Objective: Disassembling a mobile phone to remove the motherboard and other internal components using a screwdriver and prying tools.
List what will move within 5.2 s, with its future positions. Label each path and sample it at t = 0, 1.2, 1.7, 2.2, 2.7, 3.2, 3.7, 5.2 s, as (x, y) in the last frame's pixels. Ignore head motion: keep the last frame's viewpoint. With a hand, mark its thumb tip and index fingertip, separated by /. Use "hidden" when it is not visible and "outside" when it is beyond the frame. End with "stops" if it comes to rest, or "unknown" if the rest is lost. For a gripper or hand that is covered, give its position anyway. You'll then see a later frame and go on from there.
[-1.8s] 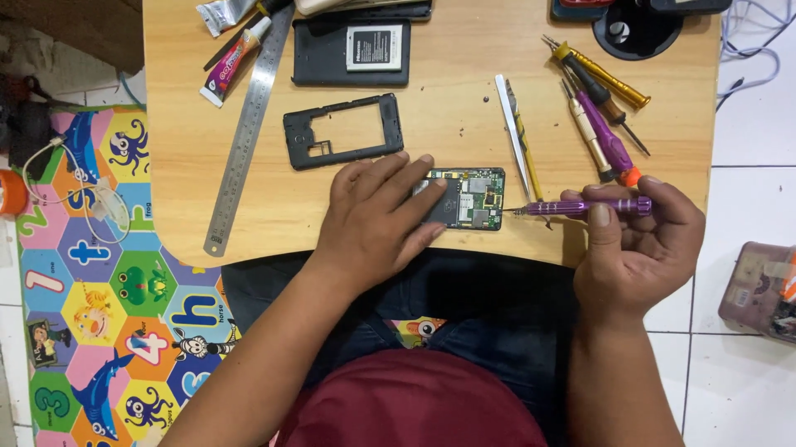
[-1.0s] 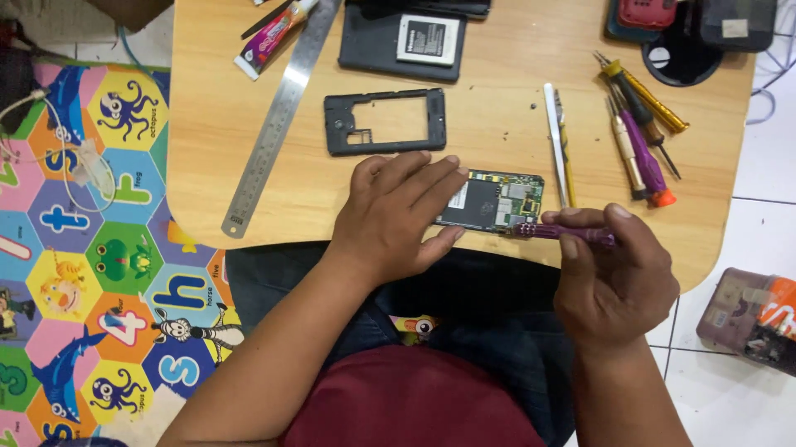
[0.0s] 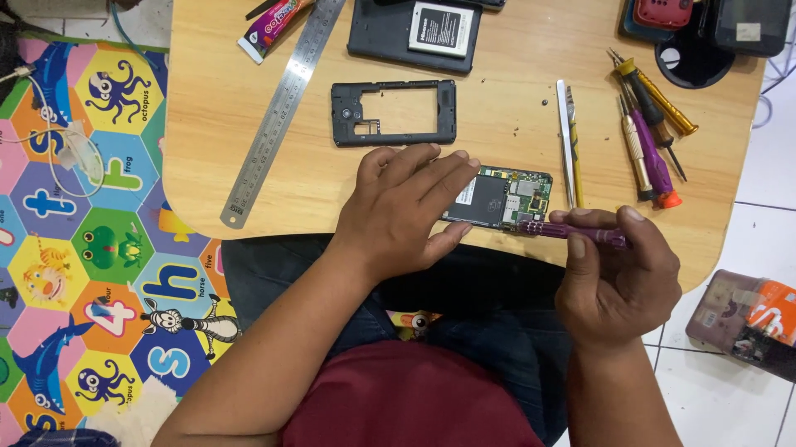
purple metal precision screwdriver: (566, 231) (523, 235) (517, 236) (528, 233) (530, 233) (535, 234) (529, 236) (595, 226)
left hand: (465, 220)/(471, 169) (458, 225)/(467, 163) (461, 225)/(466, 165) (460, 225)/(464, 164) (459, 225)/(465, 164) (461, 226)/(466, 165) (461, 227)/(465, 165) (492, 245)/(492, 210)
right hand: (580, 234)/(626, 216) (525, 228)/(546, 222) (538, 234)/(557, 229) (536, 236)/(554, 218) (546, 235)/(573, 216) (549, 232)/(576, 216) (551, 233)/(578, 223) (620, 220)/(680, 201)

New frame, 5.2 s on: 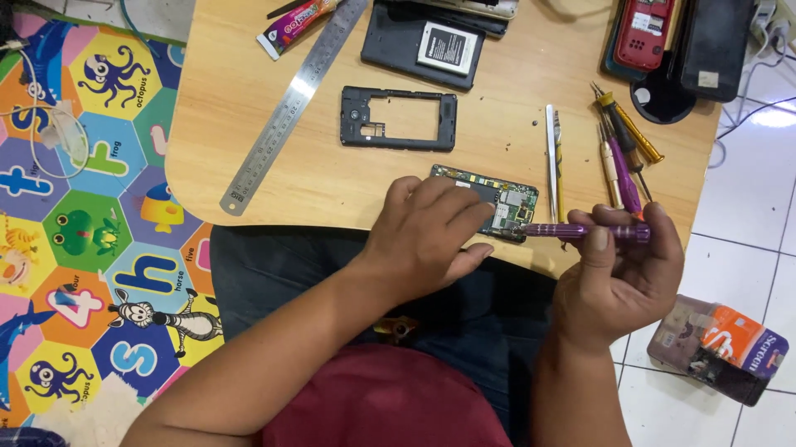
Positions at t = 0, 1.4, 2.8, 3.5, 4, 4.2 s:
purple metal precision screwdriver: (578, 231) (594, 198) (540, 171) (540, 176) (556, 177) (549, 180)
left hand: (484, 245)/(488, 211) (485, 134)/(488, 135) (458, 225)/(453, 162) stops
right hand: (601, 226)/(653, 211) (614, 195)/(669, 179) (533, 158)/(570, 137) (543, 176)/(560, 150) (538, 173)/(587, 138) (548, 181)/(579, 145)

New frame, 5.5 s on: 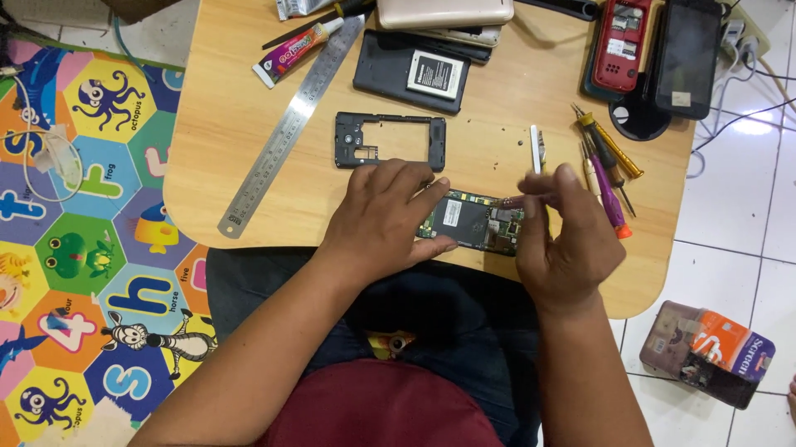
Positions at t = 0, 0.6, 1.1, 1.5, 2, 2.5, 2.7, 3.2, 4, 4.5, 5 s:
opened phone with exposed circuit board: (466, 221) (469, 219) (470, 222) (475, 222) (513, 222) (513, 222) (513, 222) (496, 217) (501, 218) (502, 217) (489, 221)
purple metal precision screwdriver: (535, 199) (533, 195) (544, 196) (574, 200) (607, 204) (638, 210) (637, 212) (628, 217) (608, 246) (607, 247) (600, 246)
left hand: (450, 244)/(443, 185) (450, 245)/(444, 184) (452, 244)/(444, 185) (444, 233)/(447, 187) (523, 211)/(515, 206) (505, 148)/(493, 152) (515, 154)/(497, 149) (457, 257)/(465, 191) (442, 244)/(446, 188) (446, 246)/(449, 190) (443, 253)/(438, 173)
right hand: (528, 195)/(559, 164) (537, 192)/(563, 155) (542, 194)/(581, 159) (592, 189)/(652, 172) (631, 189)/(689, 179) (668, 203)/(720, 202) (668, 205)/(717, 203) (657, 206)/(709, 205) (628, 236)/(676, 229) (625, 239)/(674, 230) (624, 236)/(667, 231)

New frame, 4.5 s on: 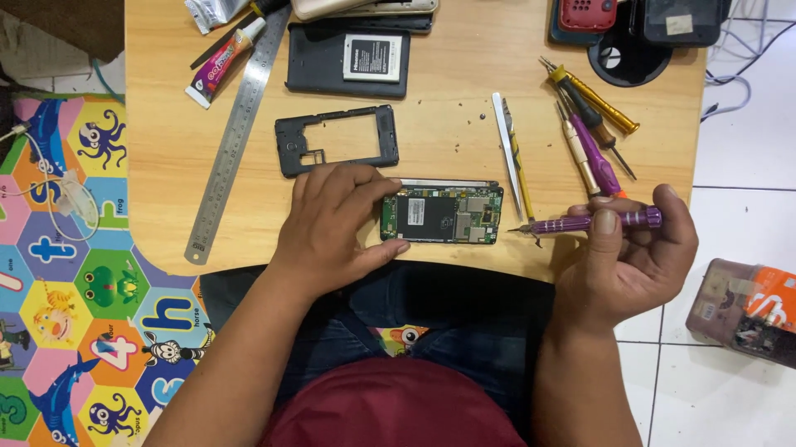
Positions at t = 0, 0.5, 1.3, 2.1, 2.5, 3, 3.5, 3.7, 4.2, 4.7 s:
purple metal precision screwdriver: (586, 223) (556, 227) (541, 225) (549, 223) (569, 226) (580, 231) (582, 235) (583, 225) (513, 189) (509, 195)
left hand: (405, 245)/(395, 185) (406, 251)/(375, 169) (411, 263)/(379, 179) (375, 222)/(365, 226) (431, 242)/(414, 179) (469, 246)/(465, 179) (450, 256)/(452, 181) (440, 250)/(437, 202) (441, 254)/(422, 212) (442, 252)/(423, 216)
right hand: (606, 212)/(665, 194) (606, 208)/(657, 196) (609, 211)/(655, 194) (612, 210)/(661, 193) (613, 211)/(664, 197) (612, 214)/(661, 195) (620, 217)/(671, 201) (637, 193)/(714, 166) (542, 170)/(552, 157) (539, 195)/(536, 181)

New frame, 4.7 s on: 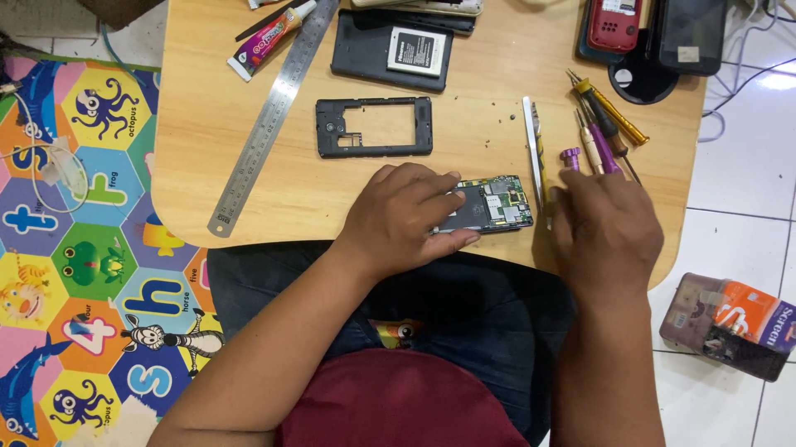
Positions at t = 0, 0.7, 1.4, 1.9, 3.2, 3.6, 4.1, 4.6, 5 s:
opened phone with exposed circuit board: (478, 206) (476, 207) (468, 209) (463, 204) (458, 201) (459, 200) (447, 200) (448, 201) (453, 197)
yellow-handled prying blade: (542, 168) (542, 168) (542, 168) (551, 163) (533, 291) (502, 274) (473, 273) (510, 272) (536, 162)
left hand: (474, 235)/(460, 200) (473, 235)/(461, 199) (465, 236)/(457, 202) (462, 236)/(453, 196) (419, 245)/(400, 184) (418, 240)/(398, 189) (428, 251)/(390, 191) (427, 252)/(388, 190) (426, 247)/(394, 185)
right hand: (564, 190)/(564, 176) (540, 191)/(542, 203) (639, 193)/(631, 184) (555, 203)/(564, 174) (520, 272)/(519, 264) (483, 262)/(485, 252) (461, 263)/(458, 252) (493, 237)/(486, 227) (551, 186)/(541, 151)

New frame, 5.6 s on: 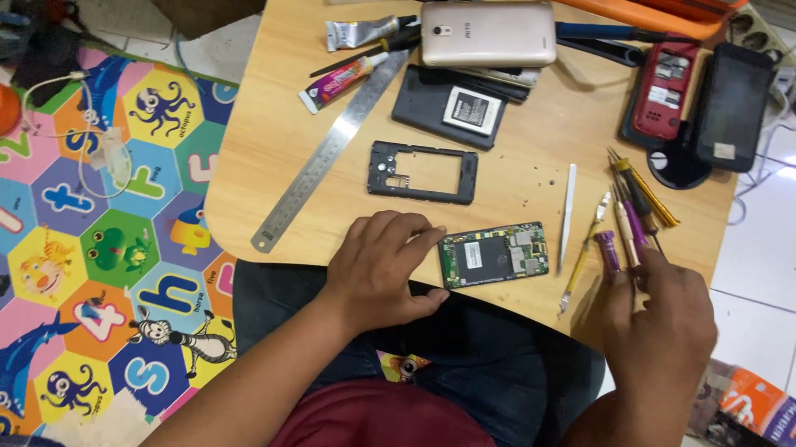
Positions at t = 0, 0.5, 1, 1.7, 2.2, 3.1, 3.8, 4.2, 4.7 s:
opened phone with exposed circuit board: (494, 255) (494, 255) (488, 253) (478, 251) (468, 254) (453, 257) stops
purple metal precision screwdriver: (609, 256) (642, 263) (619, 275) (355, 189) (342, 194) (308, 208) (268, 207) (297, 214) (235, 212)
left hand: (442, 292)/(441, 232) (446, 295)/(442, 231) (449, 284)/(432, 232) (443, 283)/(430, 232) (446, 288)/(431, 230) (437, 287)/(424, 232) stops
right hand: (619, 267)/(640, 242) (614, 289)/(630, 276) (646, 304)/(732, 247) (490, 252)/(537, 233) (480, 249)/(519, 224) (466, 241)/(497, 229) (449, 239)/(470, 215) (467, 244)/(511, 228) (463, 250)/(476, 237)

